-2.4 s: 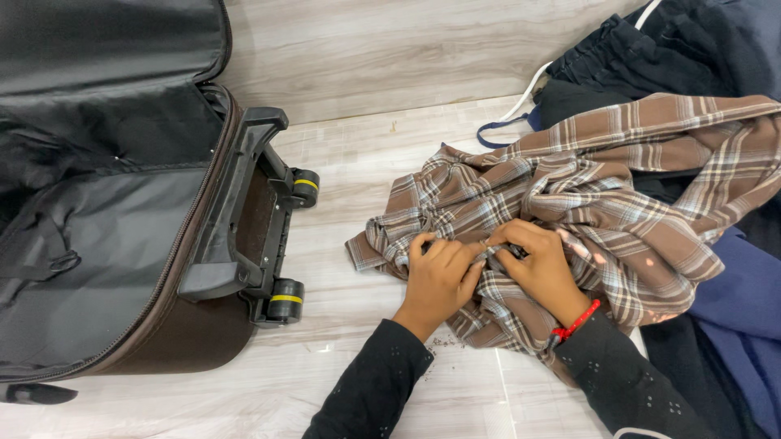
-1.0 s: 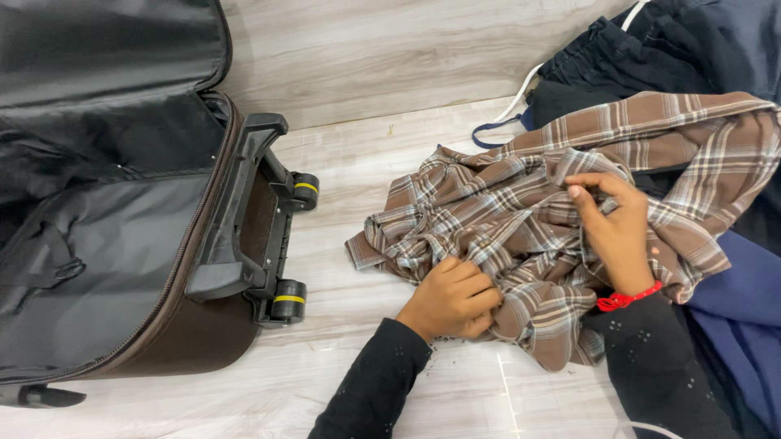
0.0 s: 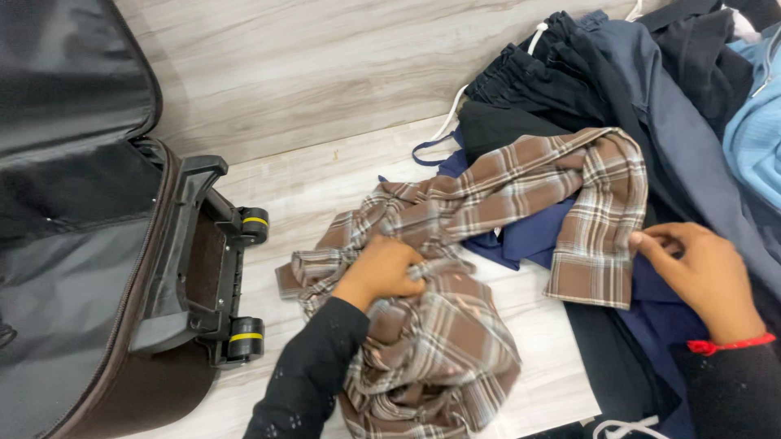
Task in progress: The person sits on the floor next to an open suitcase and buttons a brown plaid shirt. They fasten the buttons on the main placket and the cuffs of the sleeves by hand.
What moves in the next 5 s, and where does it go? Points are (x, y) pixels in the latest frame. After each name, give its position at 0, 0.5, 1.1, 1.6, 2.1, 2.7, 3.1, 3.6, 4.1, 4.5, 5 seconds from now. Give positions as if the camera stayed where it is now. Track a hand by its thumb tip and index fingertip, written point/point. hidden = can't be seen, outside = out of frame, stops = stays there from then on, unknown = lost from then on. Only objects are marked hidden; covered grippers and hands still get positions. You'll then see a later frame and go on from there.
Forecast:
brown plaid shirt: (439, 274) (419, 258) (417, 258) (415, 264) (419, 265) (418, 260) (423, 260) (421, 255) stops
left hand: (420, 284)/(417, 268) (469, 224)/(484, 210) (436, 255)/(440, 239) (436, 287)/(438, 253) (388, 290)/(389, 261) (423, 253)/(414, 243) (419, 250)/(414, 246) (412, 249)/(409, 250) (424, 253)/(424, 251) stops
right hand: (628, 243)/(644, 239) (574, 165)/(578, 163) (491, 274)/(503, 260) (472, 283)/(481, 268) (451, 271)/(443, 261) (446, 278)/(439, 263) (441, 259)/(439, 248) stops

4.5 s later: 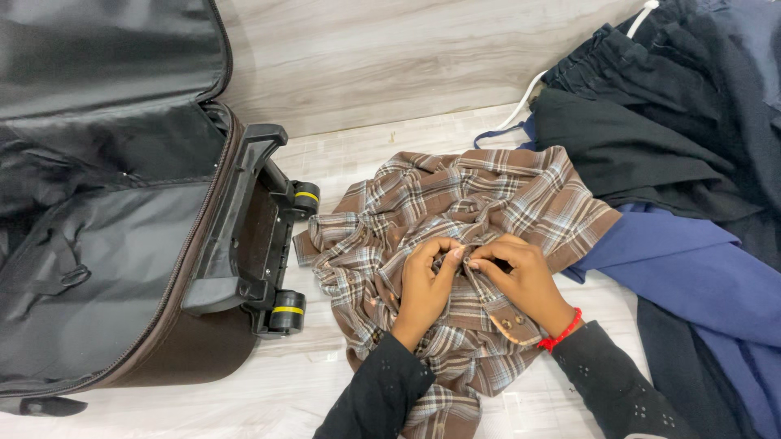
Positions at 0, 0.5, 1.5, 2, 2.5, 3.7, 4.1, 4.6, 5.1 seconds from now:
left hand: (460, 251)/(459, 249) (462, 252)/(462, 249) (481, 272)/(475, 263) (477, 274)/(471, 244) (483, 285)/(477, 259) (476, 277)/(473, 269) (482, 285)/(483, 277) (484, 295)/(490, 284) (491, 303)/(501, 276)
right hand: (474, 263)/(475, 256) (476, 260)/(478, 251) (492, 258)/(500, 258) (487, 257)/(486, 251) (494, 247)/(498, 247) (496, 294)/(502, 280) (493, 297)/(507, 289) (497, 297)/(505, 275) (522, 287)/(518, 279)

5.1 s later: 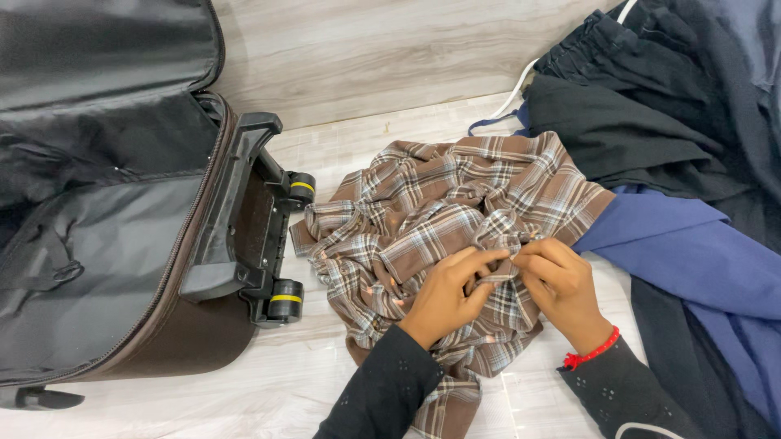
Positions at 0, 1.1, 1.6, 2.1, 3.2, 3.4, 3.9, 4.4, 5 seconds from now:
brown plaid shirt: (449, 235) (435, 235) (441, 207) (497, 205) (438, 181) (445, 180) (434, 186) stops
left hand: (491, 283)/(500, 257) (346, 209)/(346, 194) (286, 89)/(292, 79) (495, 258)/(489, 186) (531, 324)/(547, 287) (498, 308)/(501, 276) (466, 302)/(441, 307) (500, 343)/(487, 292) (472, 325)/(476, 281)
right hand: (521, 267)/(517, 260) (538, 307)/(540, 277) (583, 261)/(558, 229) (674, 206)/(643, 139) (562, 264)/(555, 253) (551, 265)/(543, 254) (513, 282)/(501, 261) (513, 314)/(498, 300) (499, 321)/(492, 310)

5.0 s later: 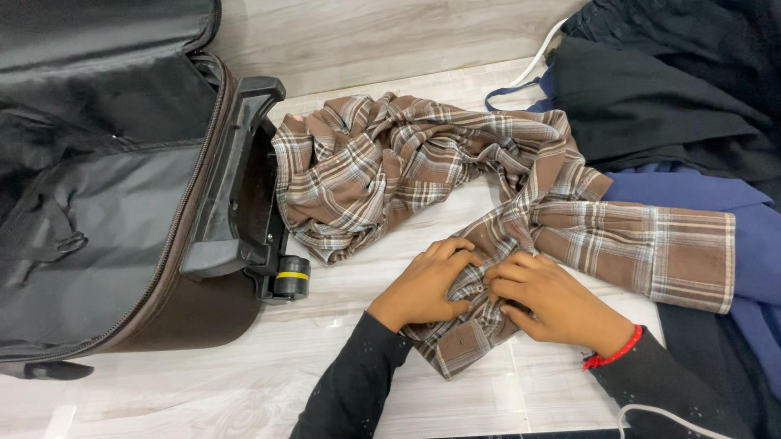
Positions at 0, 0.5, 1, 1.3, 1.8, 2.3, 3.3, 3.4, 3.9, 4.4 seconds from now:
left hand: (473, 312)/(480, 267) (465, 278)/(470, 271) (478, 290)/(479, 272) (483, 286)/(481, 278) (477, 269)/(474, 269) (488, 269)/(489, 267) (494, 269)/(484, 258) (493, 268)/(482, 256) (499, 279)/(494, 261) (484, 270)/(485, 259)
right hand: (501, 310)/(494, 299) (497, 305)/(494, 298) (519, 291)/(510, 279) (519, 287)/(512, 275) (508, 291)/(507, 281) (502, 289)/(500, 277) (502, 282)/(506, 271) (501, 284)/(503, 270) (506, 280)/(502, 260) (516, 279)/(513, 270)

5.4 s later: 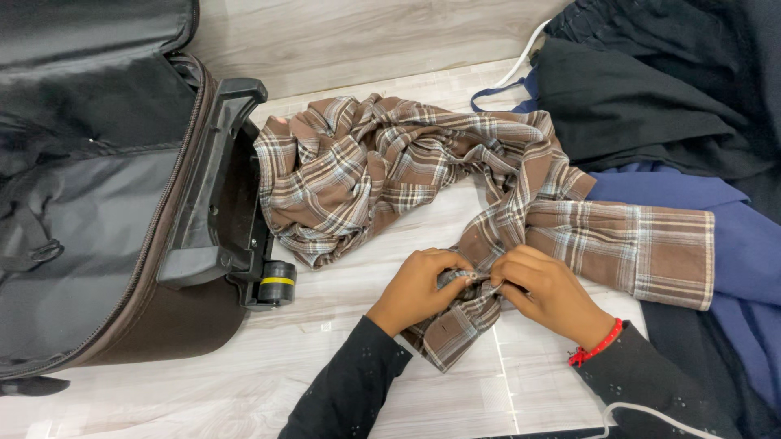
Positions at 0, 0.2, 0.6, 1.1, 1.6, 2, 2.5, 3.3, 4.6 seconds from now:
left hand: (472, 280)/(472, 273) (475, 279)/(474, 271) (480, 280)/(479, 276) (490, 299)/(480, 278) (477, 268)/(472, 268) (492, 289)/(491, 283) (494, 293)/(496, 285) (478, 265)/(487, 265) (478, 266)/(472, 256)
right hand: (500, 290)/(499, 281) (496, 293)/(492, 281) (494, 289)/(496, 277) (495, 286)/(494, 271) (498, 293)/(498, 288) (505, 290)/(505, 285) (503, 283)/(508, 284) (500, 275)/(491, 260) (508, 287)/(506, 277)

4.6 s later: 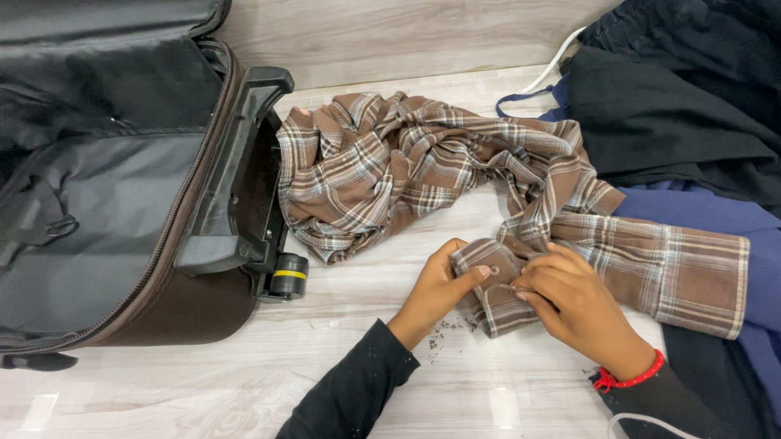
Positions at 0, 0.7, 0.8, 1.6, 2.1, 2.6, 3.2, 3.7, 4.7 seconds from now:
brown plaid shirt: (447, 168) (447, 164) (446, 164) (444, 165) (440, 166) (442, 163) (440, 164) (433, 164) (498, 179)
left hand: (490, 273)/(485, 262) (483, 264)/(493, 255) (495, 281)/(501, 262) (494, 275)/(489, 269) (486, 266)/(488, 263) (487, 272)/(485, 268) (498, 277)/(495, 270) (496, 276)/(496, 267) (339, 225)/(300, 183)
right hand: (520, 296)/(519, 286) (531, 296)/(525, 288) (528, 295)/(527, 285) (502, 298)/(511, 284) (507, 283)/(507, 273) (507, 277)/(515, 264) (502, 295)/(503, 279) (509, 277)/(501, 283) (559, 296)/(563, 294)

